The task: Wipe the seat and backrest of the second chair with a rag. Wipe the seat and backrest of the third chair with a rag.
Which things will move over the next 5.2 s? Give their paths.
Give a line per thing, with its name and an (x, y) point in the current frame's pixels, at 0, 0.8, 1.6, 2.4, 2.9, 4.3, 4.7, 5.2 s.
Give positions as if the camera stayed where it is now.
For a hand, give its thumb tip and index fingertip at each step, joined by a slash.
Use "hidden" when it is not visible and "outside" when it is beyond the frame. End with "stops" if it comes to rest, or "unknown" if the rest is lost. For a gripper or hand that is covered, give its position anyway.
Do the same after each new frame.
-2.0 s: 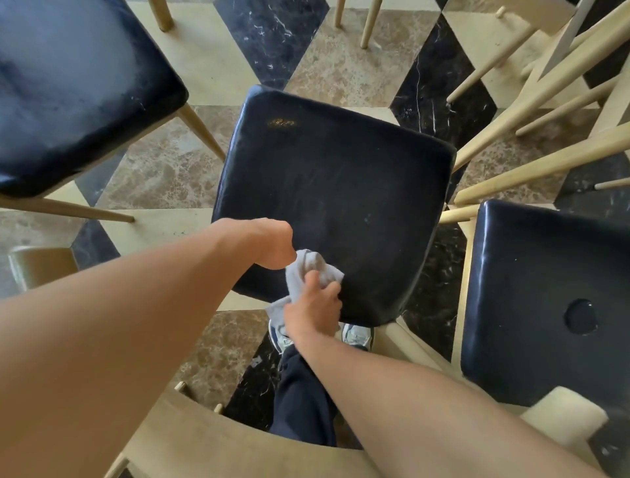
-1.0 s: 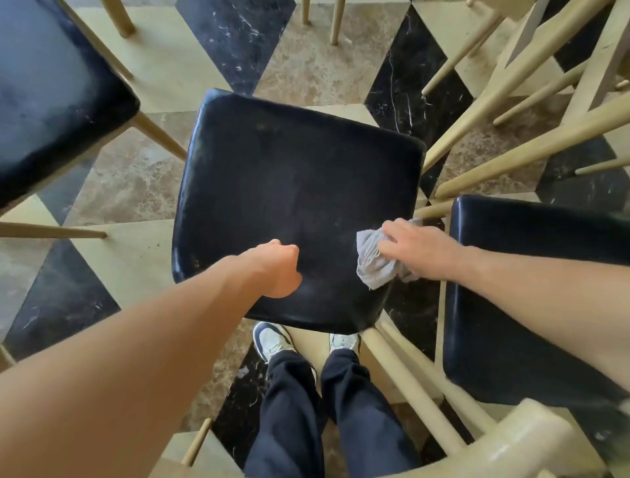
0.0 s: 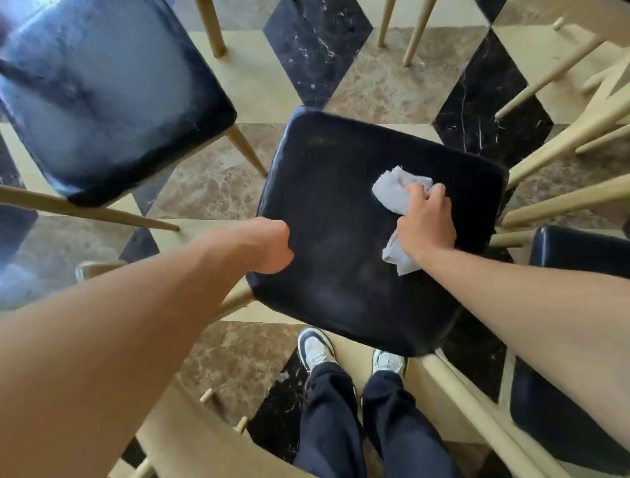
light grey rag: (400, 205) (263, 198) (255, 265) outside outside outside outside outside
left hand: (285, 248)/(275, 254) (218, 217)/(214, 224) (189, 191)/(187, 202) (500, 312)/(482, 323) outside outside outside outside
right hand: (410, 218)/(410, 195) (252, 216)/(237, 205) (255, 296)/(241, 292) outside/(625, 237) outside outside outside outside

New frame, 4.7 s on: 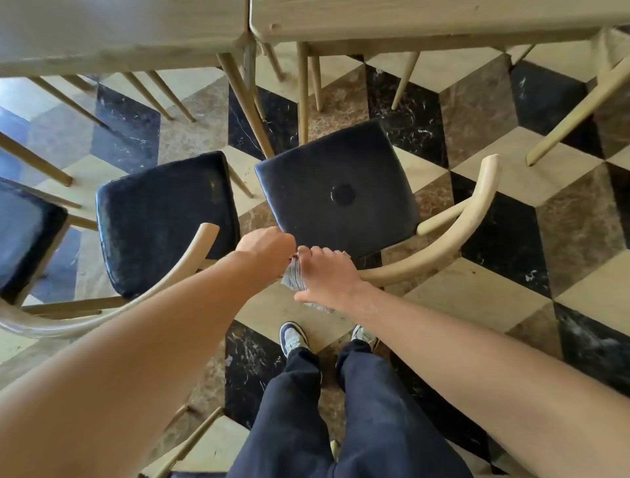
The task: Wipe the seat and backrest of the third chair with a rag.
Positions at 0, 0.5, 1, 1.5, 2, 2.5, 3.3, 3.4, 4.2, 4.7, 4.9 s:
light grey rag: (298, 277) (366, 278) (386, 274) (409, 271) (484, 185) (465, 157) (386, 127) (376, 109) (391, 166) (399, 215) (390, 205)
left hand: (280, 258)/(282, 258) (299, 277)/(302, 272) (339, 288)/(334, 275) (374, 289)/(371, 276) (391, 288)/(384, 267) (372, 223)/(373, 220) (361, 177)/(363, 182) (359, 172)/(360, 176) (357, 204)/(357, 209) stops
right hand: (293, 294)/(306, 252) (367, 298)/(354, 257) (393, 293)/(383, 259) (424, 289)/(401, 257) (508, 185)/(475, 182) (471, 159)/(460, 161) (381, 110)/(383, 113) (377, 108)/(377, 98) (399, 170)/(382, 162) (423, 220)/(417, 227) (412, 213)/(398, 217)

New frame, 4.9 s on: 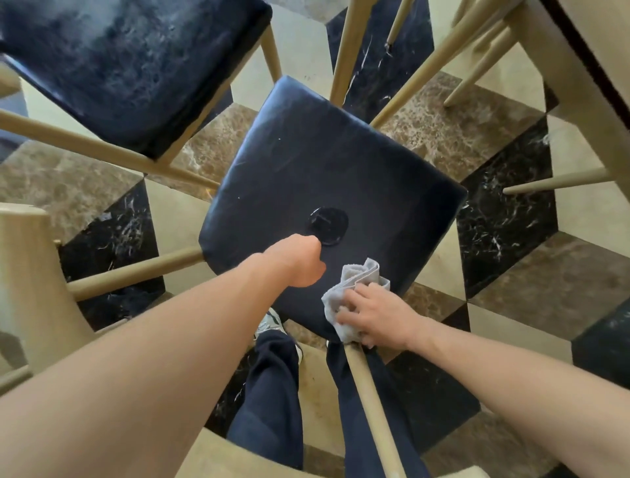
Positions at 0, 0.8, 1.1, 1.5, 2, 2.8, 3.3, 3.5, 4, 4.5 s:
light grey rag: (353, 296) (391, 195) (386, 209) (310, 220) (349, 178) (333, 193) (342, 140) (313, 121) (243, 147) (202, 206)
left hand: (315, 261)/(305, 267) (288, 238)/(287, 247) (268, 232)/(269, 239) (233, 236)/(225, 243) (225, 231)/(217, 235) (267, 237)/(265, 226) (253, 197)/(248, 186) (238, 173)/(230, 164) (227, 177)/(222, 180) (207, 225)/(210, 222)
right hand: (359, 334)/(343, 319) (387, 214)/(374, 196) (367, 215)/(373, 194) (299, 238)/(291, 207) (333, 188)/(333, 158) (331, 224)/(313, 205) (333, 146)/(339, 110) (301, 121)/(317, 77) (264, 173)/(238, 147) (234, 270)/(211, 250)

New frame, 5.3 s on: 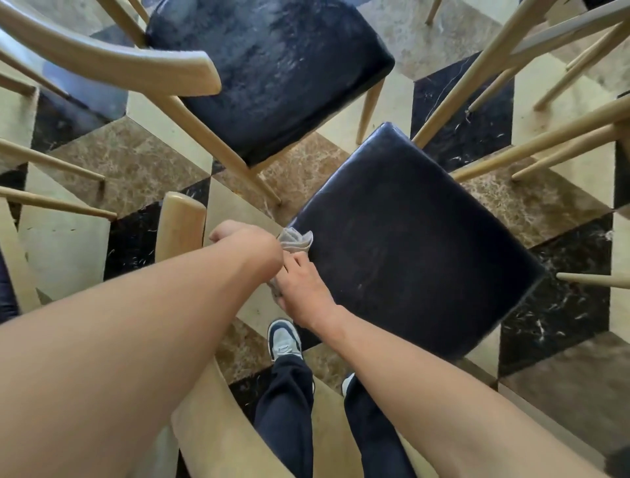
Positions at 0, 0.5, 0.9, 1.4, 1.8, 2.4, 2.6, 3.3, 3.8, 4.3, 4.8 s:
light grey rag: (292, 248) (300, 304) (280, 296) (375, 379) (368, 232) (410, 235) (367, 218) (455, 279) (408, 377) (497, 356) (575, 227)
left hand: (244, 272)/(247, 262) (232, 282)/(237, 270) (227, 280)/(229, 277) (230, 279)/(236, 274) (304, 284)/(302, 280) (300, 277)/(298, 276) (293, 269)/(294, 271) (371, 300)/(370, 299) (353, 330)/(350, 327) (372, 301)/(366, 300) (522, 245)/(482, 231)
right hand: (283, 291)/(273, 259) (304, 341)/(286, 322) (290, 329)/(272, 324) (397, 397)/(391, 401) (376, 261)/(361, 243) (403, 263)/(409, 238) (348, 246)/(362, 218) (443, 312)/(446, 287) (429, 410)/(407, 397) (495, 355)/(498, 336) (592, 229)/(597, 183)

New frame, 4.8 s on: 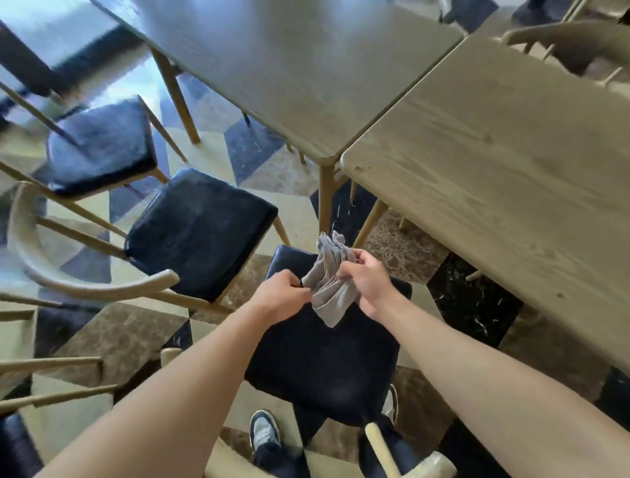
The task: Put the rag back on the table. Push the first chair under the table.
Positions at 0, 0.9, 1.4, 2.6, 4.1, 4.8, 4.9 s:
light grey rag: (331, 278) (149, 253) (164, 217) (255, 142) (330, 116) stops
left hand: (307, 295)/(299, 294) (115, 224)/(135, 232) (136, 178)/(149, 185) (230, 98)/(243, 93) (194, 93)/(205, 78) outside outside
right hand: (338, 275)/(337, 256) (148, 223)/(179, 203) (167, 204)/(174, 168) (283, 114)/(276, 120) (227, 90)/(254, 80) outside/(20, 79) outside

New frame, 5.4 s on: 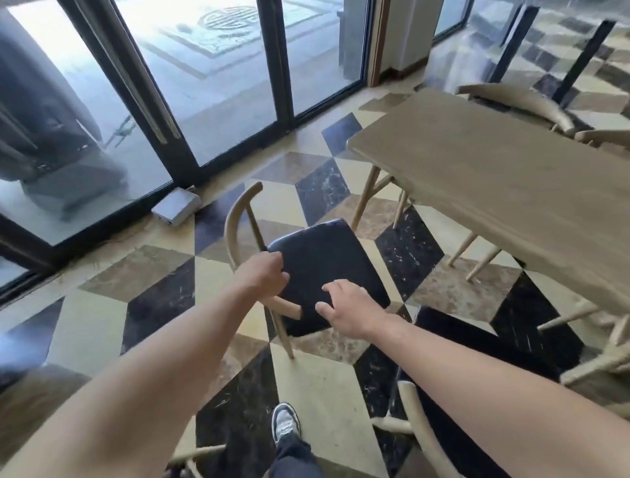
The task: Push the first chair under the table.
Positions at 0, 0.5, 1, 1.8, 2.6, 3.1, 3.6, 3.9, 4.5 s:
wooden chair with black seat: (323, 271) (324, 269) (322, 275) (324, 282) (328, 286) (365, 272) (387, 260) (389, 254) (390, 251)
left hand: (285, 271)/(282, 271) (229, 236)/(237, 230) (235, 214)/(241, 212) (238, 204)/(242, 189) (253, 209)/(253, 210) (302, 206)/(300, 205) (336, 192)/(331, 195) (346, 186)/(341, 189) (353, 182)/(348, 181)
right hand: (318, 300)/(326, 287) (248, 274)/(260, 272) (270, 256)/(272, 266) (269, 289)/(286, 313) (283, 283)/(281, 295) (356, 268)/(360, 279) (402, 244)/(406, 257) (416, 232)/(418, 245) (425, 224)/(433, 229)

